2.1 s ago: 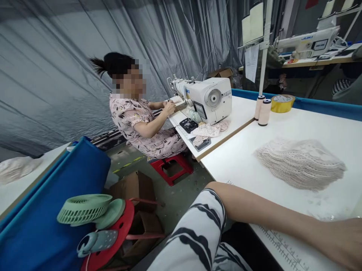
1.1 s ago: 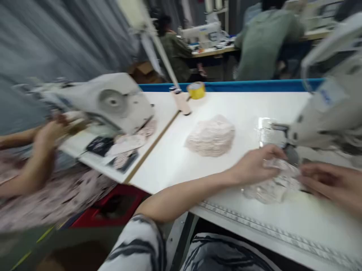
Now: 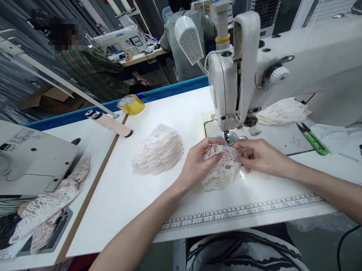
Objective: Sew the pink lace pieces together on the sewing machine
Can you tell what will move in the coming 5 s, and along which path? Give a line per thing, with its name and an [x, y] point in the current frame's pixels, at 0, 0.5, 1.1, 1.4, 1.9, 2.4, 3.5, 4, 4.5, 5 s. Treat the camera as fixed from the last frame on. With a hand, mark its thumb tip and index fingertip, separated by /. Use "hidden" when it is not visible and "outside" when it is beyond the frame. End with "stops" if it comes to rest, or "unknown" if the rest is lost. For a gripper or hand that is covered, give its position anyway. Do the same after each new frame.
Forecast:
pale pink lace piece: [220, 166] [221, 161] [224, 158] [223, 163] [221, 167] [223, 167] [224, 176] [217, 156] [220, 149] [219, 144]
left hand: [223, 153]/[226, 143] [219, 152]/[225, 140] [228, 154]/[223, 150] [219, 157]/[219, 156] [218, 158]/[215, 162] [221, 157]/[218, 165] [228, 169]/[231, 172] [229, 165]/[234, 158] [231, 161]/[234, 148] [231, 158]/[233, 144]
right hand: [236, 159]/[231, 155] [234, 157]/[230, 149] [238, 151]/[234, 152] [237, 154]/[235, 155] [235, 155]/[231, 153] [235, 156]/[230, 156] [237, 165]/[232, 168] [231, 147]/[234, 154] [242, 152]/[233, 149] [242, 149]/[234, 145]

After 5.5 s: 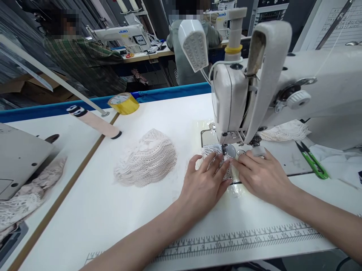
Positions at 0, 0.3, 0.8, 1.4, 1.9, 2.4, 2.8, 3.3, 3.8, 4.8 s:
pale pink lace piece: [215, 157] [216, 156] [217, 155] [219, 155] [222, 157] [221, 155] [216, 155] [216, 153] [214, 152] [215, 146]
left hand: [231, 177]/[231, 160] [231, 176]/[231, 159] [228, 177]/[230, 161] [209, 166]/[214, 171] [221, 163]/[230, 159] [225, 171]/[230, 168] [224, 175]/[230, 167] [221, 168]/[229, 162] [228, 178]/[230, 168] [225, 171]/[229, 161]
right hand: [241, 165]/[234, 161] [241, 165]/[234, 160] [240, 163]/[232, 159] [231, 171]/[227, 167] [234, 157]/[230, 156] [235, 165]/[231, 166] [241, 165]/[232, 168] [240, 161]/[231, 162] [235, 168]/[230, 166] [231, 164]/[229, 156]

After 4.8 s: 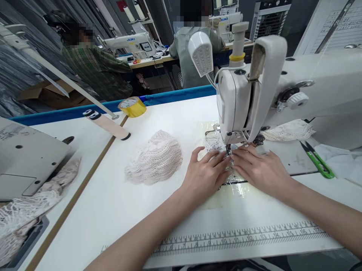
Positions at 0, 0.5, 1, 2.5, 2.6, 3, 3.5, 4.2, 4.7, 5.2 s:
pale pink lace piece: [218, 146] [217, 144] [219, 143] [234, 165] [233, 165] [234, 164] [236, 158] [236, 154] [238, 152] [238, 150]
left hand: [229, 169]/[232, 160] [228, 169]/[231, 159] [227, 167]/[230, 158] [219, 167]/[229, 165] [219, 167]/[229, 166] [218, 166]/[230, 164] [220, 166]/[229, 163] [220, 164]/[229, 159] [218, 163]/[228, 159] [217, 161]/[226, 156]
right hand: [235, 163]/[232, 155] [234, 164]/[232, 155] [235, 163]/[232, 154] [239, 160]/[234, 148] [239, 160]/[234, 149] [242, 162]/[233, 157] [244, 166]/[234, 166] [246, 164]/[234, 163] stops

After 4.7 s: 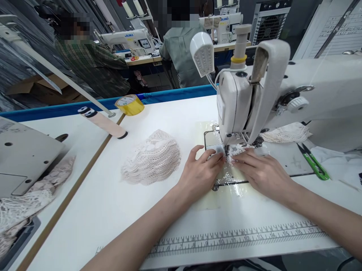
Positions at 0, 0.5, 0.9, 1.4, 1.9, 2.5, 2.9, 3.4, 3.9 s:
pale pink lace piece: [237, 153] [237, 151] [236, 148] [235, 149] [226, 193] [122, 237] [127, 150] [144, 154] [158, 150]
left hand: [217, 164]/[227, 160] [216, 162]/[225, 157] [216, 158]/[224, 149] [221, 159]/[224, 151] [224, 178]/[220, 174] [110, 214]/[115, 210] [108, 146]/[103, 146] [131, 168]/[130, 173] [161, 180]/[171, 175]
right hand: [247, 164]/[234, 164] [245, 164]/[232, 162] [244, 160]/[232, 157] [244, 162]/[231, 156] [248, 192]/[227, 173] [136, 207]/[158, 201] [140, 130]/[145, 127] [167, 147]/[165, 147] [259, 153]/[249, 152]

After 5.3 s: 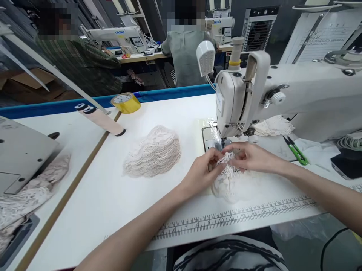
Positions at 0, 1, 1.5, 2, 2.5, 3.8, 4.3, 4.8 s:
pale pink lace piece: [230, 178] [226, 179] [228, 181] [226, 181] [241, 189] [231, 167] [231, 164] [230, 164]
left hand: [224, 163]/[221, 164] [214, 164]/[214, 174] [216, 164]/[214, 174] [219, 166]/[221, 168] [230, 180]/[238, 180] [228, 166]/[230, 154] stops
right hand: [229, 162]/[223, 155] [234, 167]/[229, 163] [233, 167]/[228, 162] [236, 167]/[234, 172] [246, 189]/[247, 195] [238, 154]/[231, 151] [234, 154]/[230, 145] [236, 153]/[230, 145]

